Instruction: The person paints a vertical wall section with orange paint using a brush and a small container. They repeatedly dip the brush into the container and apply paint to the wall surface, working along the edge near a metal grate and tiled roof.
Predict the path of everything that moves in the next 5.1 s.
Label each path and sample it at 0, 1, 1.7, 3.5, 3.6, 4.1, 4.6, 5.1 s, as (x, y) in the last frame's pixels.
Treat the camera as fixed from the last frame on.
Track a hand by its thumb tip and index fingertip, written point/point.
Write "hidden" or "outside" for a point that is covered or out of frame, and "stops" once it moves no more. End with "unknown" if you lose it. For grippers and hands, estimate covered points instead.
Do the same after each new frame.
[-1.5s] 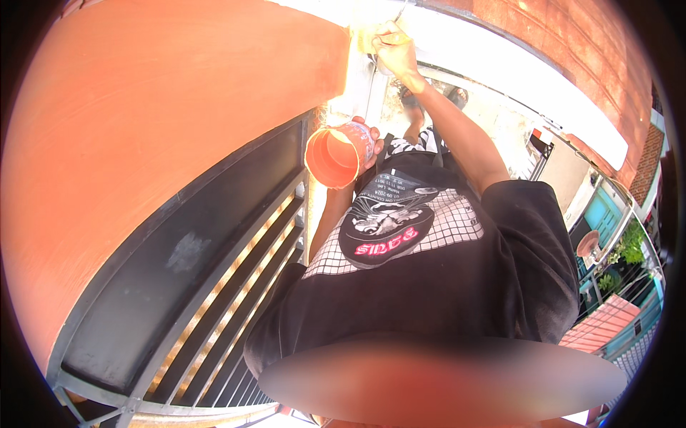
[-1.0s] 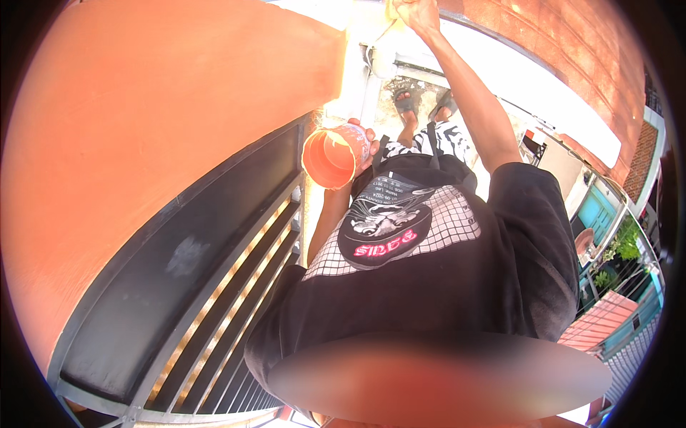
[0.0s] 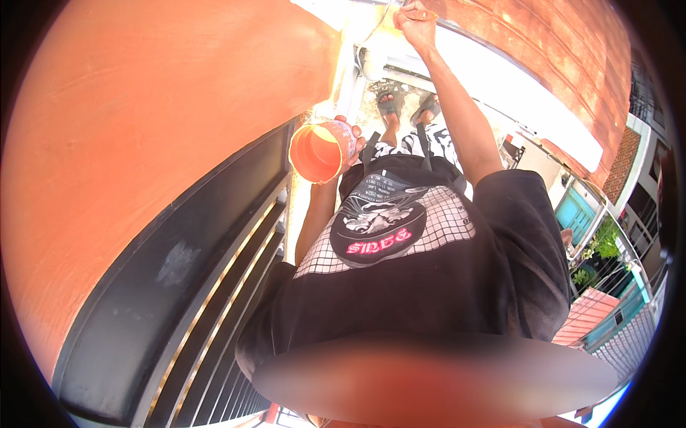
small orange paint container: (322, 150) (307, 156) (327, 148) (338, 160) (337, 161) (336, 155) (328, 152) (326, 154)
wooden-handled paintbrush: (405, 16) (387, 33) (406, 34) (476, 92) (445, 85) (477, 86) (398, 28) (419, 28)
left hand: (312, 131)/(340, 118) (299, 136)/(325, 123) (323, 126)/(349, 114) (343, 139)/(364, 132) (342, 140)/(363, 133) (340, 135)/(361, 128) (327, 134)/(350, 123) (321, 135)/(347, 125)
right hand: (400, 13)/(405, 13) (380, 29)/(384, 28) (395, 30)/(399, 32) (466, 87)/(470, 86) (443, 85)/(446, 79) (471, 78)/(472, 80) (404, 28)/(406, 26) (420, 26)/(422, 30)

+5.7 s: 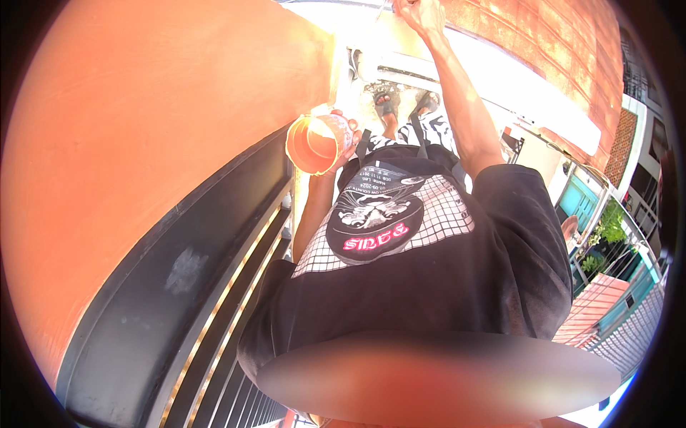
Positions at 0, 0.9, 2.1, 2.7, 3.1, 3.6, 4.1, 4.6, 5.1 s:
small orange paint container: (318, 142) (331, 146) (330, 154) (381, 171) (430, 163) (427, 180) (427, 181) (429, 195) (435, 187)
wooden-handled paintbrush: (401, 4) (386, 23) (488, 74) (481, 119) (522, 180) (486, 232) (453, 227) (452, 236) (471, 238)
left hand: (310, 123)/(337, 111) (329, 127)/(352, 116) (334, 139)/(353, 130) (376, 162)/(397, 154) (415, 154)/(442, 157) (406, 171)/(435, 169) (409, 171)/(433, 164) (410, 184)/(433, 178) (408, 176)/(438, 171)
right hand: outside (388, 24)/(388, 19) (478, 72)/(478, 69) (474, 113)/(475, 111) (530, 186)/(530, 181) (480, 230)/(486, 224) (448, 226)/(449, 226) (450, 238)/(447, 236) (462, 241)/(462, 238)

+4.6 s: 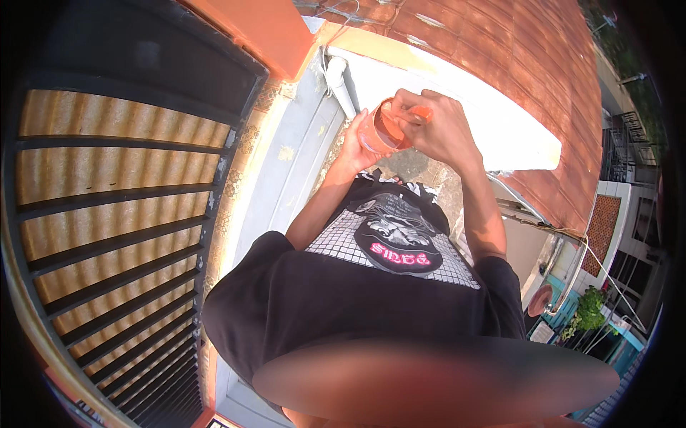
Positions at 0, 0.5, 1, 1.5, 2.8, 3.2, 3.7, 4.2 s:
small orange paint container: (384, 128) (391, 123) (398, 122) (403, 121) (412, 106) (404, 109) (384, 110) (359, 90)
wooden-handled paintbrush: (408, 116) (431, 104) (424, 108) (421, 106) (455, 104) (452, 105) (458, 98) (489, 108)
left hand: (363, 109)/(389, 108) (361, 101)/(395, 106) (373, 101)/(402, 109) (381, 97)/(410, 110) (388, 88)/(415, 100) (382, 90)/(407, 100) (357, 97)/(388, 99) (347, 78)/(379, 83)
right hand: (406, 123)/(402, 114) (420, 111)/(420, 105) (414, 115)/(414, 109) (415, 117)/(414, 110) (442, 97)/(450, 97) (446, 98)/(452, 96) (466, 98)/(458, 90) (487, 100)/(484, 99)

